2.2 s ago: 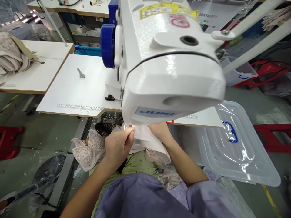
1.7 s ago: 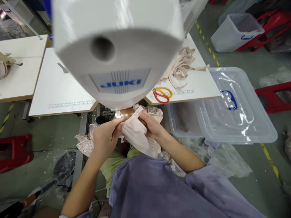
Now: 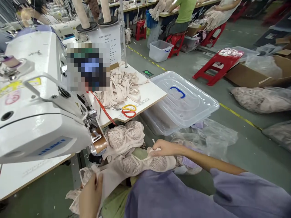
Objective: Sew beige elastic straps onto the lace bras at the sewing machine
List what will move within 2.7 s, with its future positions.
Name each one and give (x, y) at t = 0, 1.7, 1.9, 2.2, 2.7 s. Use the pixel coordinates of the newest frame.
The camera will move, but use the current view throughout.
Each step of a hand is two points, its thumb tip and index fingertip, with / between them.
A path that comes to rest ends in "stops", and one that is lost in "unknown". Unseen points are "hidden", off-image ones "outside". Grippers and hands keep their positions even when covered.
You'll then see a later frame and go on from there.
beige lace bra with straps: (132, 165) (122, 177) (126, 179) (125, 182) (119, 181)
right hand: (149, 154)/(160, 153) (119, 169)/(119, 160) (118, 166)/(123, 175) (116, 155)/(121, 156) (111, 173)/(111, 175)

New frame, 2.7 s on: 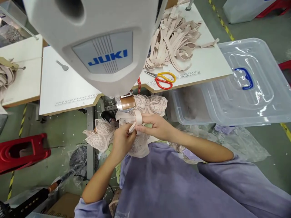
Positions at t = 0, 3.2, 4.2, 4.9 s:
beige lace bra with straps: (138, 138) (132, 120) (134, 113) (141, 110)
left hand: (135, 129)/(137, 133) (124, 105)/(128, 102) (120, 111)/(117, 104) (135, 113)/(129, 100)
right hand: (136, 128)/(133, 130) (125, 84)/(127, 85) (126, 84)/(125, 83) unknown

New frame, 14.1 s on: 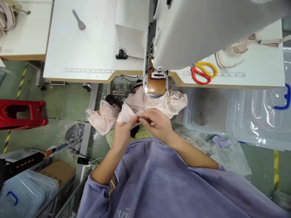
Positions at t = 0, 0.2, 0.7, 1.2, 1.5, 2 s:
beige lace bra with straps: (133, 112) (130, 112) (128, 117) (134, 111) (133, 111) (136, 109)
left hand: (136, 116)/(136, 115) (139, 116)/(138, 112) (140, 122)/(142, 124) (143, 119)/(142, 121) (142, 118)/(141, 116) (142, 116)/(141, 119)
right hand: (142, 119)/(138, 118) (141, 116)/(138, 116) (142, 122)/(143, 122) (144, 120)/(143, 121) (144, 119)/(143, 119) (148, 118)/(145, 118)

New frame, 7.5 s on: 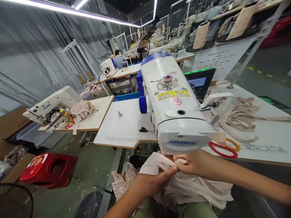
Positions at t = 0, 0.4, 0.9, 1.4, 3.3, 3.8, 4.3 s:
beige lace bra with straps: (175, 179) (171, 169) (179, 169) (181, 169) (191, 178) (199, 180) (185, 168)
left hand: (168, 178)/(177, 168) (167, 174)/(179, 165) (172, 173)/(180, 163) (175, 175)/(181, 164) (182, 171)/(173, 154) (181, 173)/(174, 154) (181, 174)/(170, 153)
right hand: (181, 162)/(188, 167) (182, 162)/(182, 164) (188, 161)/(186, 163) (189, 161)/(186, 162) unknown

